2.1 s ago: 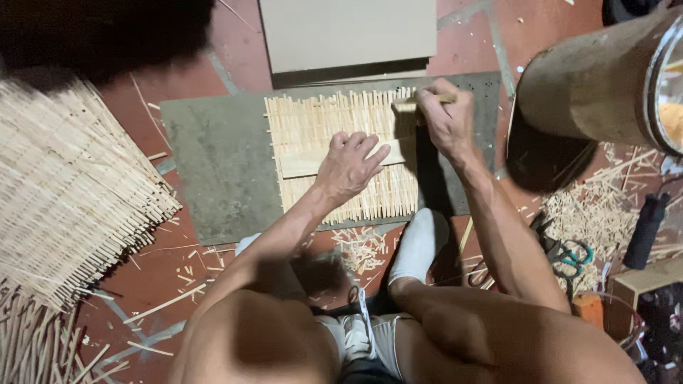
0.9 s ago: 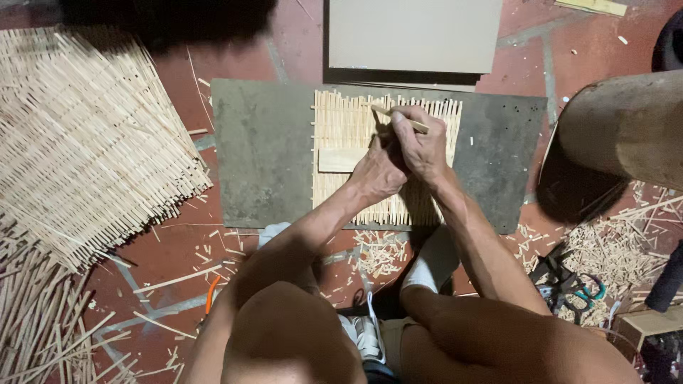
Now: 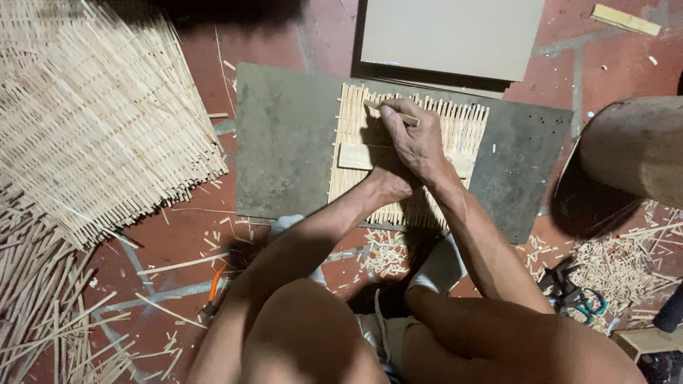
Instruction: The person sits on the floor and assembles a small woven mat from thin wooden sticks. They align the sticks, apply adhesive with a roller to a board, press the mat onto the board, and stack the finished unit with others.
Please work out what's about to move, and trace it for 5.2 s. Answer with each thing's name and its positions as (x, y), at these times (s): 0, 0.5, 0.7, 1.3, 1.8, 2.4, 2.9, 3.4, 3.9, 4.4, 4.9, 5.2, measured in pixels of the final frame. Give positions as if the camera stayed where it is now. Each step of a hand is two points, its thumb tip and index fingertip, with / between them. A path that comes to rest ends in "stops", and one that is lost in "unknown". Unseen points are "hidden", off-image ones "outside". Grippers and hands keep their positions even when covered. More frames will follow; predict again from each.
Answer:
thin bamboo stick tool: (392, 112) (385, 110) (380, 110) (503, 225) (467, 233) (472, 236) (384, 214) (381, 215) (367, 210) (360, 209) (439, 233) (427, 229)
left hand: (423, 168)/(429, 162) (430, 166)/(435, 157) (430, 167)/(436, 157) (427, 181)/(440, 161) (423, 182)/(435, 161) (422, 178)/(438, 161) (417, 164)/(437, 158) (418, 159)/(440, 158) (420, 163)/(440, 160) (414, 162)/(437, 158) stops
right hand: (385, 111)/(382, 105) (382, 109)/(376, 103) (377, 110)/(372, 105) (505, 217)/(497, 221) (465, 228)/(459, 230) (461, 226)/(455, 231) (380, 213)/(378, 214) (378, 212)/(375, 215) (360, 208)/(358, 211) (353, 209)/(349, 211) (437, 227)/(432, 230) (425, 222)/(419, 225)

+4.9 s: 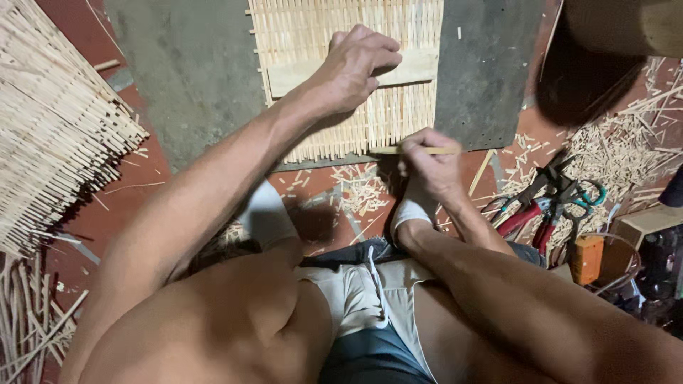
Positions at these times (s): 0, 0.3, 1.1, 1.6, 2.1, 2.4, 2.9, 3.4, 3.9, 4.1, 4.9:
flat wooden slat: (350, 74) (350, 72) (352, 73) (347, 80) (347, 79) (349, 75) (351, 74) (351, 69) (340, 65) (219, 105) (156, 207)
thin bamboo stick tool: (412, 150) (396, 148) (385, 142) (439, 147) (436, 141) (422, 147) (400, 143) (393, 134) (489, 187) (472, 202) (462, 197)
left hand: (372, 79)/(396, 62) (371, 77)/(397, 61) (373, 80)/(396, 61) (372, 87)/(391, 66) (370, 86)/(391, 66) (373, 86)/(394, 65) (376, 85)/(397, 62) (377, 77)/(399, 58) (375, 63)/(381, 61) (266, 100)/(251, 79) (184, 239)/(166, 225)
right hand: (408, 143)/(404, 148) (393, 141)/(388, 146) (379, 136)/(375, 139) (443, 144)/(438, 148) (439, 133)/(433, 137) (426, 141)/(419, 144) (401, 136)/(399, 137) (390, 135)/(388, 137) (469, 260)/(479, 232) (469, 334)/(431, 272) (525, 334)/(526, 285)

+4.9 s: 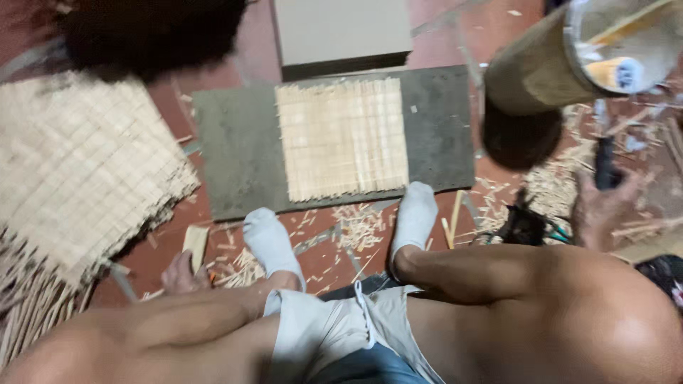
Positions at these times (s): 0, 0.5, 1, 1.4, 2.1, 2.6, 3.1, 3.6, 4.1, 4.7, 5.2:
flat wooden slat: (194, 247) (180, 256) stops
paint roller with black handle: (606, 137) (669, 94) (599, 61) (634, 52) (615, 108) (612, 108) (659, 104) (641, 112) (581, 60) outside outside
left hand: (211, 279)/(198, 265) (256, 230)/(250, 220) (280, 229)/(280, 226) (276, 230)/(276, 226) (280, 229)/(281, 225) (274, 226)/(270, 220) (275, 226)/(272, 220) (275, 232)/(273, 225) (283, 230)/(280, 224) (284, 223)/(281, 219) (283, 228)/(283, 217)
right hand: (486, 299)/(483, 264) (664, 140)/(664, 144) (610, 74)/(619, 79) (648, 71)/(653, 68) (624, 145)/(612, 145) (620, 145)/(611, 140) (639, 145)/(666, 135) (629, 156)/(641, 147) (591, 103)/(576, 100) (411, 11)/outside (439, 8)/outside

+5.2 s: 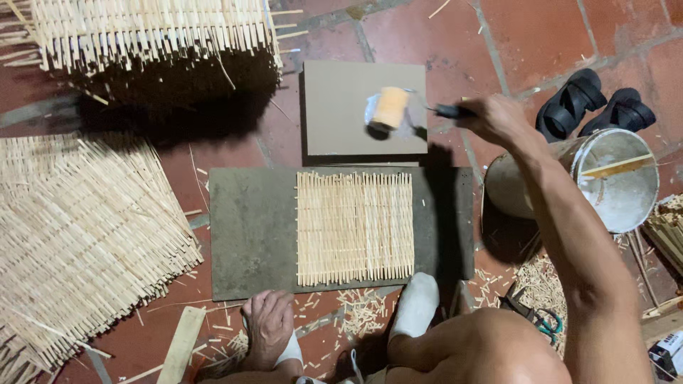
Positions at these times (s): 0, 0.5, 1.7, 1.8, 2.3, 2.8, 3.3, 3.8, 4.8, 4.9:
paint roller with black handle: (431, 109) (444, 87) (420, 142) (423, 146) (431, 142) (463, 143) (374, 128) (452, 129) (336, 87) (336, 111)
left hand: (288, 306)/(289, 295) (287, 306)/(290, 295) (293, 279)/(287, 278) (292, 281)/(287, 279) (288, 283)/(283, 281) (290, 282)/(286, 280) (289, 280)/(285, 279) stops
right hand: (456, 123)/(455, 107) (471, 97)/(464, 80) (423, 163)/(430, 168) (422, 160)/(427, 170) (418, 159)/(424, 169) (476, 160)/(474, 147) (392, 137)/(393, 129) (472, 141)/(474, 124) (321, 115)/(324, 124) (325, 140)/(327, 145)

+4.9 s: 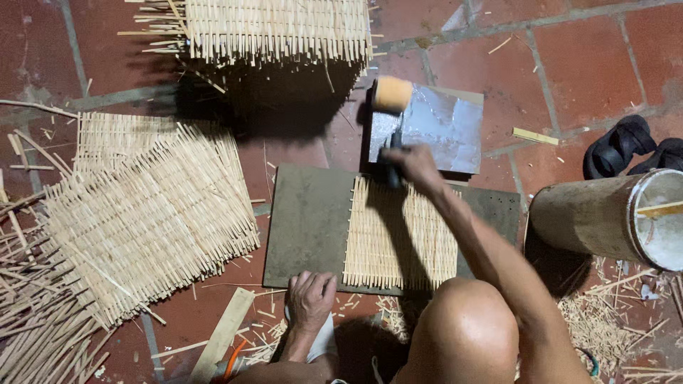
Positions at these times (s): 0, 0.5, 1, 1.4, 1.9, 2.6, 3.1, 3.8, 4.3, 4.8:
paint roller with black handle: (398, 128) (401, 124) (432, 141) (463, 84) (513, 103) (485, 137) (458, 166) (423, 131) (396, 125) (393, 195)
left hand: (333, 279)/(329, 276) (332, 276)/(330, 274) (331, 281)/(327, 278) (322, 288)/(319, 284) (318, 290)/(315, 285) (323, 286)/(319, 282) (325, 285)/(322, 282) (326, 254)/(323, 253) (335, 194)/(335, 187) (333, 194)/(334, 187)
right hand: (384, 152)/(383, 158) (393, 148)/(393, 159) (443, 144)/(468, 153) (474, 81)/(496, 85) (525, 104)/(536, 116) (487, 150)/(476, 168) (455, 177)/(452, 194) (417, 149)/(414, 164) (393, 147)/(389, 160) (392, 215)/(392, 219)

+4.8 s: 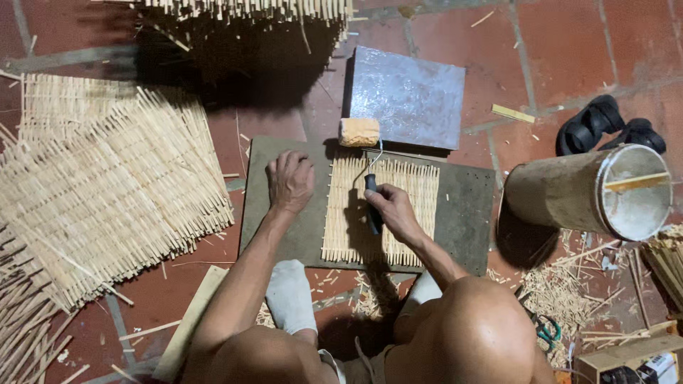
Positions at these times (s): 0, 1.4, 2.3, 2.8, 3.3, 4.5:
paint roller with black handle: (370, 171) (464, 105) (499, 90) (399, 45) (532, 83) (593, 273)
left hand: (310, 169)/(310, 162) (300, 176)/(301, 169) (301, 178)/(301, 171) (299, 178)/(298, 170) (296, 180)/(295, 172) (316, 105)/(315, 110)
right hand: (369, 190)/(369, 194) (471, 100)/(501, 108) (507, 91)/(534, 96) (412, 48)/(437, 49) (546, 81)/(560, 83) (532, 189)/(532, 177)

